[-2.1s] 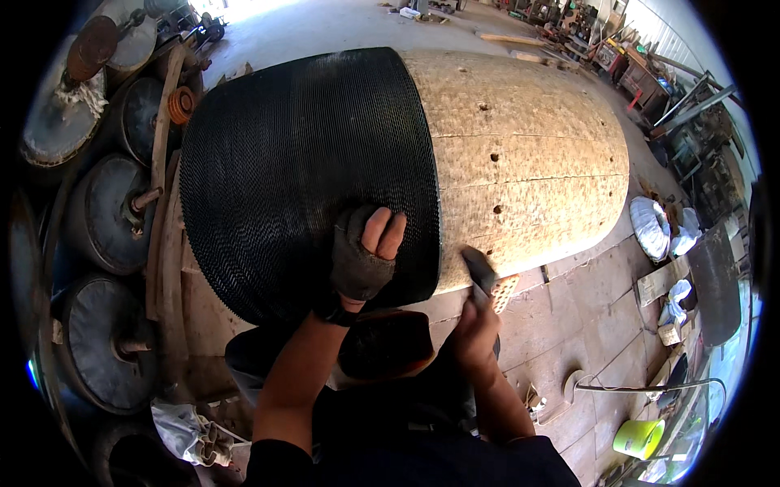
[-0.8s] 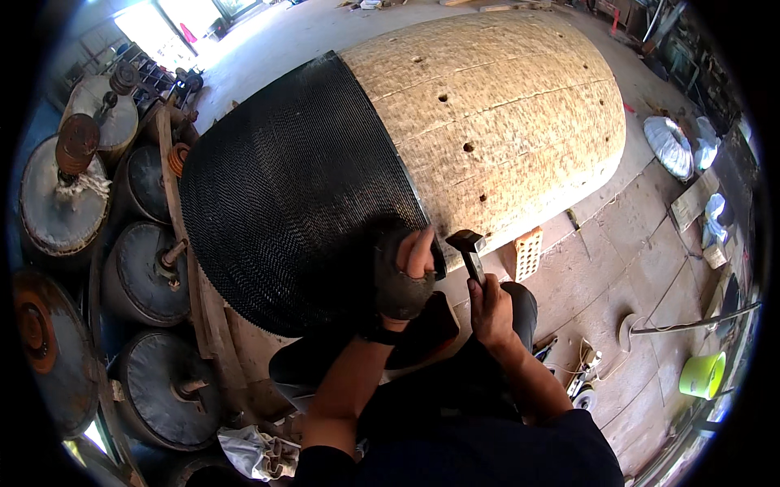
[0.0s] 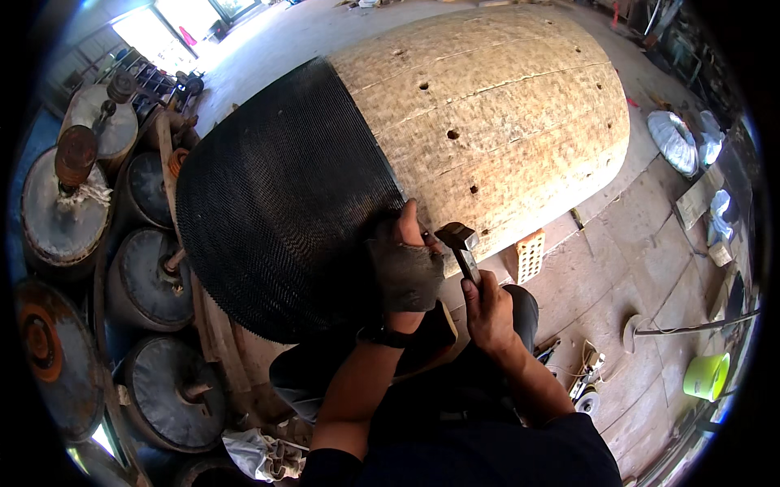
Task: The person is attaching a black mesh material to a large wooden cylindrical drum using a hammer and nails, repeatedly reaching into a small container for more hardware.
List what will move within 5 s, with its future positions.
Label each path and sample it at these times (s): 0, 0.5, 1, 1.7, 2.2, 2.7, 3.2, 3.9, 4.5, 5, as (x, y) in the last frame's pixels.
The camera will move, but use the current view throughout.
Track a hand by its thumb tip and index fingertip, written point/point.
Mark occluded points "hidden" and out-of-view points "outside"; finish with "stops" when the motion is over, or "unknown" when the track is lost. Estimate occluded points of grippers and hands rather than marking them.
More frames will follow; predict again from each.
hammer: (467, 259) (464, 255) (510, 281) (535, 285) (470, 245) (470, 253) (494, 274) (499, 268) (491, 285) (485, 287)
large wooden drum partly covered in black mesh: (392, 166) (392, 166) (392, 166) (392, 166) (392, 166) (395, 171) (398, 169) (407, 175) (408, 185) (408, 185)
left hand: (424, 243)/(413, 202) (428, 251)/(405, 208) (448, 345)/(446, 327) (449, 339)/(448, 325) (447, 336)/(445, 322) (378, 248)/(382, 234) (372, 229)/(371, 213) (361, 226)/(368, 202) (442, 275)/(443, 254) (440, 276)/(444, 248)
right hand: (467, 282)/(474, 279) (467, 284)/(476, 279) (478, 286)/(481, 286) (489, 288)/(489, 287) (475, 263)/(471, 287) (478, 278)/(484, 277) (486, 295)/(489, 298) (486, 292)/(494, 285) (490, 308)/(498, 304) (484, 310)/(491, 304)

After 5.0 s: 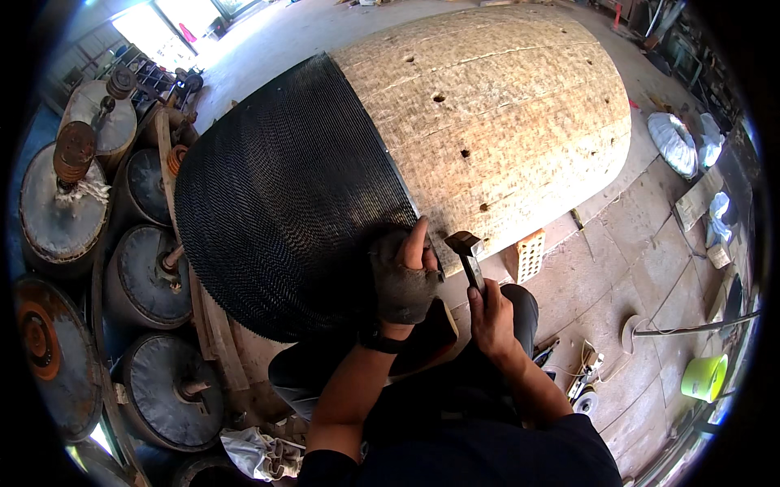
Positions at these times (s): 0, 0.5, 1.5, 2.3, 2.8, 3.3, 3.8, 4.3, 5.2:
hammer: (472, 267) (475, 275) (476, 271) (469, 263) (485, 271) (472, 254) (494, 264) (480, 270) (518, 291)
left hand: (422, 251)/(424, 218) (427, 250)/(420, 212) (440, 242)/(419, 208) (445, 342)/(440, 326) (446, 336)/(442, 318) (441, 326)/(434, 313) (362, 220)/(364, 203) (368, 218)/(371, 198) (367, 212)/(370, 192)
right hand: (470, 291)/(478, 285) (469, 296)/(478, 286) (471, 296)/(481, 286) (475, 289)/(480, 286) (480, 296)/(478, 298) (474, 281)/(479, 288) (480, 287)/(485, 288) (480, 294)/(485, 295) (491, 298)/(497, 293)

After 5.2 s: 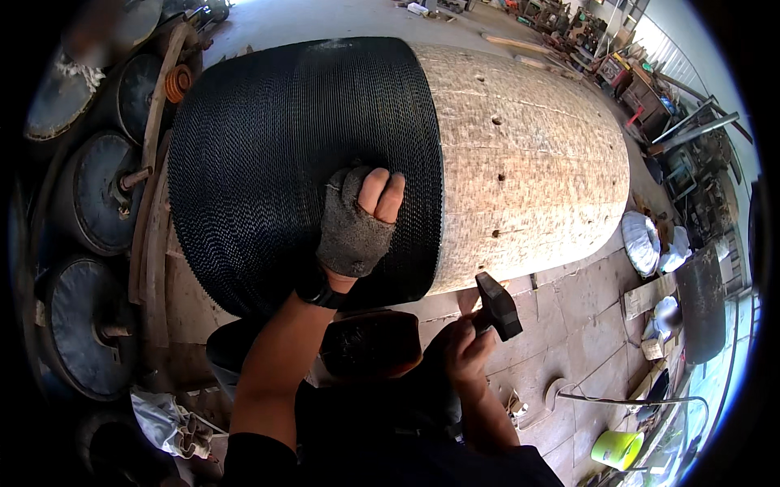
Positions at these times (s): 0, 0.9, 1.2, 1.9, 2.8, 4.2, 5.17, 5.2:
hammer: (486, 317) (452, 312) (454, 307) (456, 301) (463, 308) (473, 319) (452, 328) (451, 328)
large wooden drum partly covered in black mesh: (406, 170) (405, 192) (405, 192) (405, 192) (405, 192) (408, 198) (417, 232) (417, 232)
left hand: (384, 195)/(400, 177) (425, 274)/(443, 256) (426, 286)/(445, 265) (435, 292)/(442, 258) (402, 364)/(398, 355) (393, 246)/(407, 235) (415, 292)/(428, 272) (421, 302)/(435, 284)
right hand: (460, 316)/(464, 314) (442, 332)/(449, 334) (445, 330)/(454, 329) (454, 327)/(456, 323) (458, 331)/(453, 333) (456, 329)/(461, 327) (444, 345)/(452, 348) (444, 345)/(451, 349)

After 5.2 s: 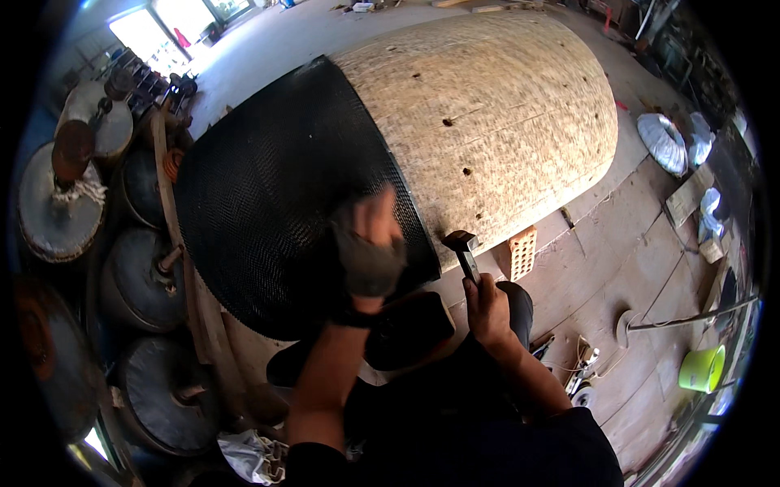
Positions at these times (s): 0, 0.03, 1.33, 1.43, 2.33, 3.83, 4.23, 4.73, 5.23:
hammer: (468, 262) (467, 262) (474, 266) (461, 256) (510, 279) (471, 258) (483, 257) (486, 284) (478, 287)
large wooden drum partly covered in black mesh: (392, 167) (392, 167) (392, 167) (392, 167) (392, 167) (393, 178) (400, 183) (406, 196) (406, 196)
left hand: (387, 218)/(386, 188) (399, 228)/(399, 198) (427, 243)/(413, 207) (432, 250)/(410, 215) (452, 341)/(445, 325) (364, 228)/(369, 209) (360, 223)/(365, 205) (386, 245)/(391, 221) (438, 277)/(440, 248)
right hand: (465, 283)/(477, 285) (465, 284)/(476, 286) (469, 285)/(475, 281) (465, 284)/(473, 279) (474, 285)/(475, 286) (477, 281)/(482, 274) (479, 280)/(483, 277) (481, 301)/(493, 301) (477, 308)/(485, 304)

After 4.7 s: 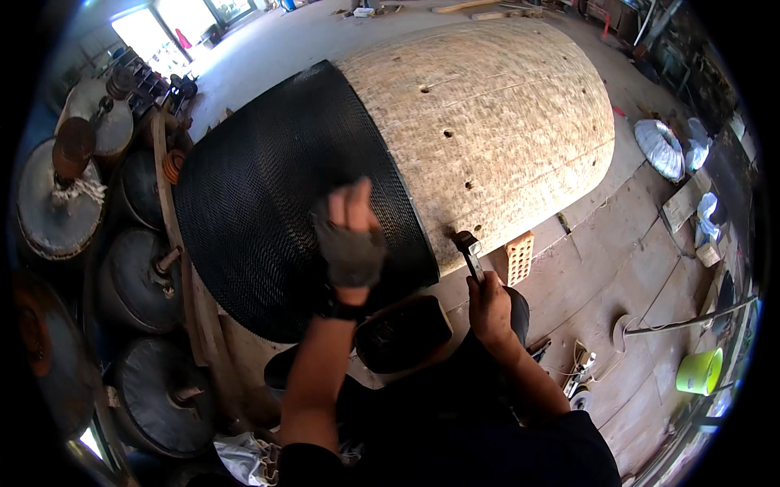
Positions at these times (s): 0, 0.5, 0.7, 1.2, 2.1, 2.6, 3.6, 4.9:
hammer: (473, 262) (464, 264) (462, 260) (458, 262) (481, 268) (463, 258) (465, 258) (470, 316)
left hand: (363, 209)/(368, 180) (420, 249)/(421, 215) (419, 248)/(412, 211) (425, 244)/(419, 209) (441, 343)/(434, 330) (448, 346)/(442, 333) (451, 343)/(441, 337) (381, 352)/(371, 339)
right hand: (468, 281)/(481, 280) (463, 286)/(472, 283) (462, 283)/(470, 277) (458, 281)/(465, 277) (473, 284)/(472, 282) (463, 287)/(464, 284) (466, 278)/(474, 280) (458, 330)/(454, 337)

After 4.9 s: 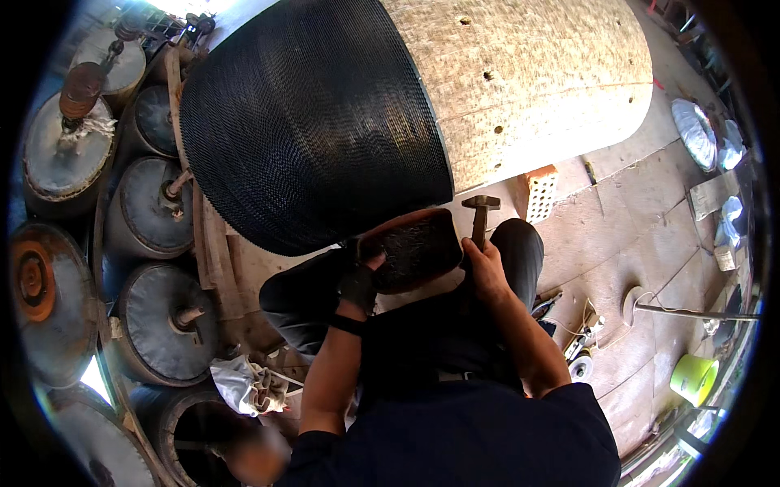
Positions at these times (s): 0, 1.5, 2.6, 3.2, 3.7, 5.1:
hammer: (479, 225) (526, 242) (516, 243) (514, 242) (507, 241) (498, 187)
small reddish-brown container of nails: (411, 251) (450, 242) (450, 242) (443, 244) (437, 244) (424, 251)
left hand: (382, 254)/(374, 241) (422, 265)/(438, 228) (451, 265)/(443, 225) (450, 261)/(441, 228) (438, 258)/(433, 232) (359, 174)/(368, 149)
right hand: (465, 239)/(460, 246) (498, 247)/(506, 250) (496, 248)/(506, 258) (492, 252)/(507, 257) (481, 253)/(496, 256) (482, 205)/(489, 204)

